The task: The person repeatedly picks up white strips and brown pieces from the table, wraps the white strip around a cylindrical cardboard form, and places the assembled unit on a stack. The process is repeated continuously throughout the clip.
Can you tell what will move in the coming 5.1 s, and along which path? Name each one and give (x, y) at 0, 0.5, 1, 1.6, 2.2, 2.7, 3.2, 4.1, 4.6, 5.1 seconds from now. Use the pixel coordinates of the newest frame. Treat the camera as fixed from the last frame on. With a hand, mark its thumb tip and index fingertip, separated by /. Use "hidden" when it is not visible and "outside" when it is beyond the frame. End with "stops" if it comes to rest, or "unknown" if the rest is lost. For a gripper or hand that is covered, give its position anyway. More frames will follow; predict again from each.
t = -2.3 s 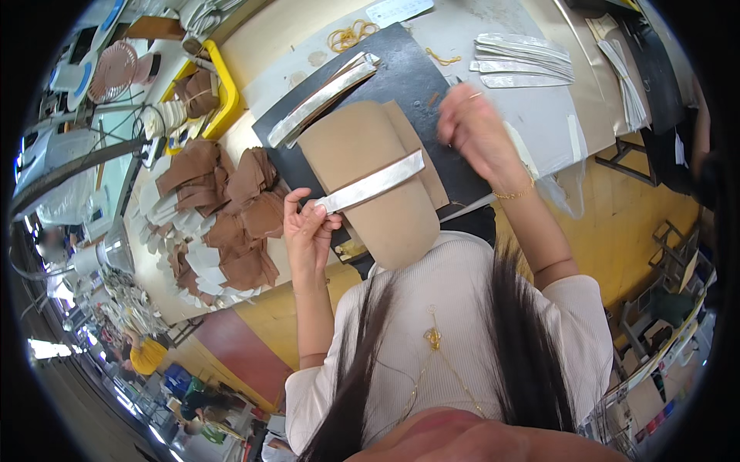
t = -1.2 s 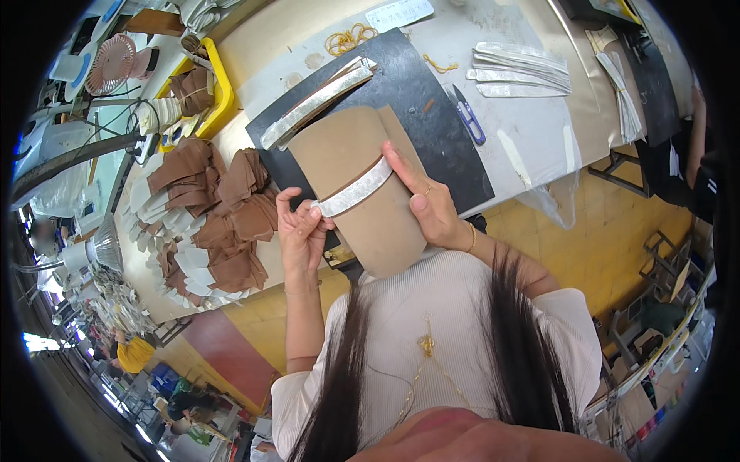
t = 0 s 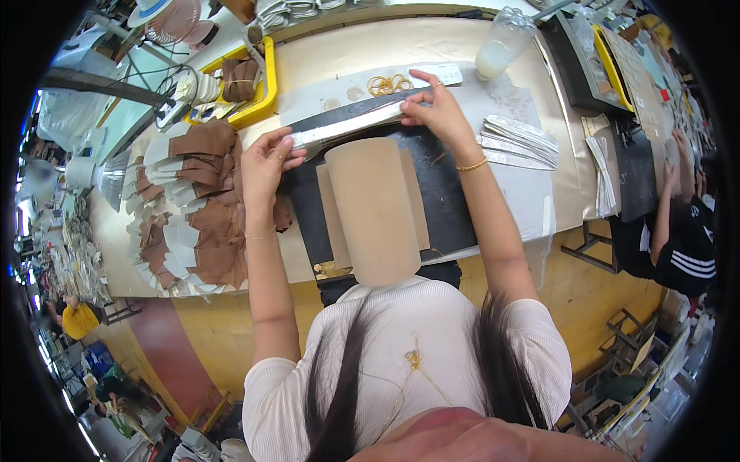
white strip: hidden hidden hidden (536, 152) (542, 163) (494, 104) (400, 198) (368, 226) (378, 223) (376, 224)
brown leather strip with gray ends: hidden hidden hidden hidden hidden (279, 276) (377, 220) (363, 220) (376, 216) (379, 215)
left hand: (289, 136)/(287, 127) (240, 191)/(237, 176) (162, 234)/(162, 224) (149, 278)/(151, 279) (143, 262)/(145, 268) (236, 283)/(229, 255) (325, 212)/(344, 211) (341, 228)/(346, 215) (340, 227)/(344, 216) (340, 226)/(335, 207)
right hand: (399, 103)/(411, 72) (512, 130)/(510, 121) (520, 135)/(525, 131) (540, 121)/(546, 97) (547, 132)/(547, 117) (499, 120)/(499, 104) (413, 191)/(415, 193) (371, 223)/(385, 223) (387, 220)/(404, 221) (394, 221)/(423, 216)

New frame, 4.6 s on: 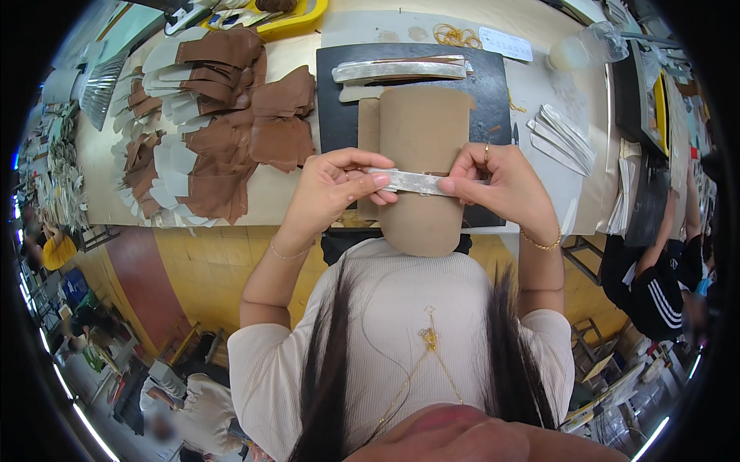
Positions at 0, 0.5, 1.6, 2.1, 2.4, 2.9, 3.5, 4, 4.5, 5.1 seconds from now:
white strip: (430, 184) (422, 183) (404, 188) (400, 189) (399, 178) (353, 168) (407, 170) (420, 171) (409, 53) (401, 71)
brown leather strip with gray ends: (428, 174) (429, 174) (412, 178) (410, 178) (407, 169) (412, 166) (417, 161) (428, 184) (414, 63) hidden
left hand: (384, 177)/(388, 165) (382, 176)/(378, 152) (357, 173)/(352, 149) (357, 172)/(350, 146) (358, 171)/(352, 145) (344, 164)/(333, 138) (361, 158)/(345, 126) (347, 157)/(341, 131) (325, 60)/(328, 50) (266, 98)/(261, 84)
right hand: (443, 184)/(458, 188) (444, 185)/(474, 187) (454, 169)/(455, 173) (456, 169)/(451, 173) (450, 158)/(457, 163) (419, 237)/(438, 167) (474, 224)/(473, 147) (578, 200)/(564, 146) (485, 56)/(516, 19) (557, 129)/(559, 121)

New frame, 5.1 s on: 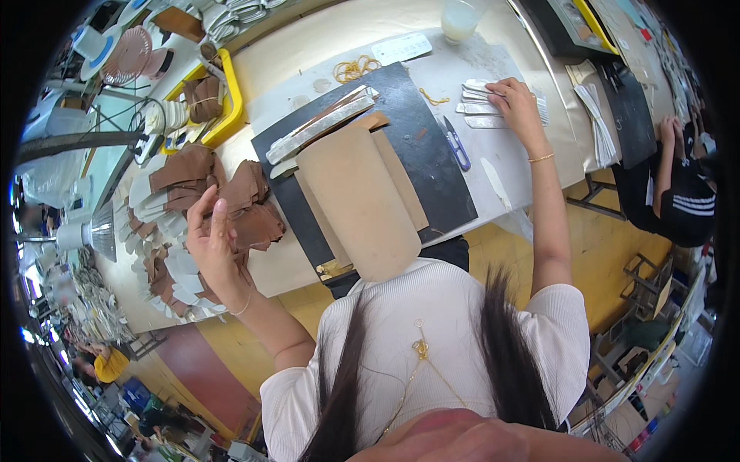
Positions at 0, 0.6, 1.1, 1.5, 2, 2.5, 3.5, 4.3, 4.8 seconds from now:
white strip: hidden (516, 50) (532, 68) (489, 55) (479, 111) (356, 220) (360, 223) (364, 217) (366, 218)
brown leather strip with gray ends: hidden hidden hidden (127, 283) (401, 201) (358, 210) (363, 231) (371, 224) (373, 226)
left hand: (222, 202)/(216, 191) (126, 279)/(124, 277) (136, 232)/(132, 242) (110, 307)/(104, 296) (334, 221)/(337, 209) (320, 222)/(334, 212) (337, 235)/(339, 217) (331, 229)/(327, 212) (330, 231)/(325, 211)
right hand: (493, 96)/(492, 88) (523, 59)/(520, 48) (535, 70)/(531, 56) (497, 66)/(490, 53) (480, 112)/(481, 108) (364, 212)/(376, 213) (371, 219)/(384, 214) (375, 207)/(391, 204) (380, 210)/(404, 200)

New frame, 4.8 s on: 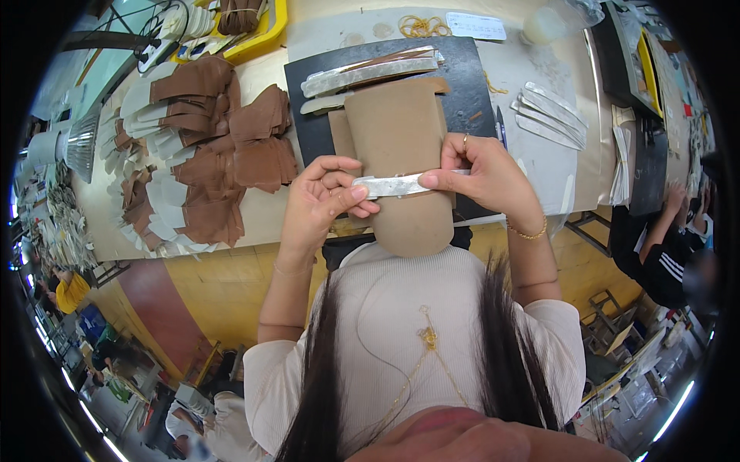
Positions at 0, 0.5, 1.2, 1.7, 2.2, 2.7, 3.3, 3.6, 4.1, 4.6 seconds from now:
white strip: (405, 185) (395, 187) (387, 185) (381, 184) (411, 164) (387, 173) (410, 170) (398, 133) (373, 85) (373, 85)
brown leather strip with gray ends: (410, 195) (400, 197) (396, 194) (391, 174) (418, 156) (395, 183) (417, 182) (409, 145) hidden hidden
left hand: (361, 188)/(357, 165) (329, 192)/(323, 165) (337, 185)/(332, 160) (335, 182)/(330, 155) (335, 185)/(318, 154) (342, 180)/(329, 151) (325, 173)/(308, 144) (306, 150)/(292, 123) (294, 97)/(276, 83) (211, 158)/(208, 146)
right hand: (425, 181)/(449, 177) (462, 180)/(469, 174) (448, 172)/(443, 172) (439, 179)/(434, 180) (363, 251)/(348, 186) (437, 215)/(445, 159) (522, 159)/(525, 113) (511, 135)/(535, 75) (477, 70)/(483, 50) (551, 100)/(551, 87)

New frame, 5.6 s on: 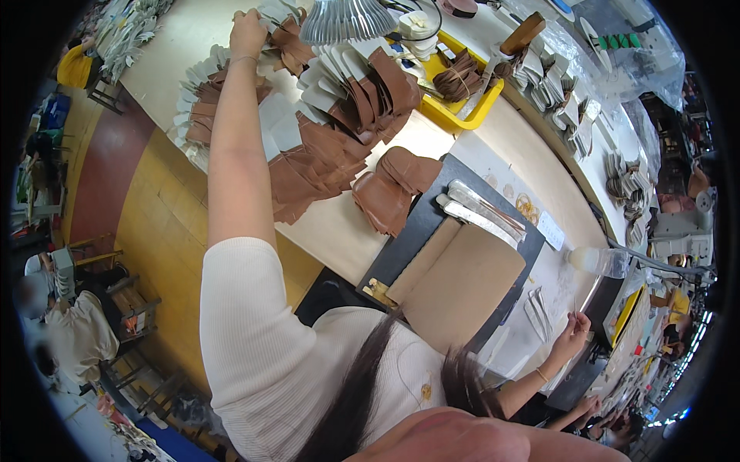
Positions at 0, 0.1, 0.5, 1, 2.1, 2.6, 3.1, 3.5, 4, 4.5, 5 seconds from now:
white strip: (572, 316) (572, 308) (566, 306) (563, 296) (469, 312) (467, 309) (468, 310) (466, 308) (465, 307) (464, 309) (447, 298)
brown leather strip with gray ends: hidden hidden hidden (257, 12) (476, 307) (476, 306) (476, 306) (475, 305) (472, 303) (470, 304) (456, 295)
left hand: (268, 24)/(257, 15) (276, 23)/(263, 15) (276, 23)/(260, 14) outside (455, 270)/(452, 284) (448, 297)/(453, 287) (448, 297)/(452, 279) (444, 295)/(450, 275) (442, 295)/(447, 272) (436, 291)/(444, 264) (411, 270)/(419, 242)
right hand: (574, 318)/(575, 316) (572, 315)/(574, 313) (565, 311)/(567, 309) (561, 303)/(563, 299) (480, 314)/(479, 317) (476, 309)/(476, 312) (476, 314)/(481, 316) (478, 312)/(481, 316) (476, 310)/(482, 314) (474, 315)/(482, 313) (480, 317)/(481, 323)

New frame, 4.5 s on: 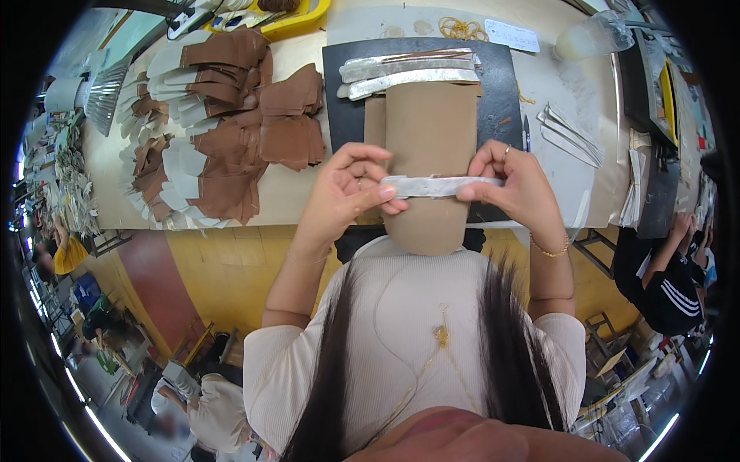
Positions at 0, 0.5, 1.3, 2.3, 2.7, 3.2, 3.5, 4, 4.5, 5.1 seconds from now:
white strip: (439, 187) (418, 185) (398, 186) (398, 162) (411, 155) (426, 106) (404, 63) (407, 70) stops
brown leather strip with gray ends: (445, 177) (430, 174) (409, 196) (410, 174) (422, 168) (438, 121) hidden hidden hidden hidden
left hand: (389, 188)/(383, 153) (361, 181)/(355, 147) (362, 180)/(357, 145) (362, 167)/(345, 138) (361, 168)/(350, 138) (337, 126)/(332, 105) (342, 72)/(336, 61) (302, 94)/(288, 75) (116, 204)/(114, 201) (141, 199)/(145, 204)
right hand: (461, 186)/(474, 178) (474, 184)/(484, 188) (457, 174)/(454, 182) (450, 238)/(452, 156) (470, 180)/(499, 135) (538, 128)/(562, 80) (483, 59)/(502, 31) (567, 123)/(568, 112) (573, 127)/(575, 123) (579, 122)/(580, 111)

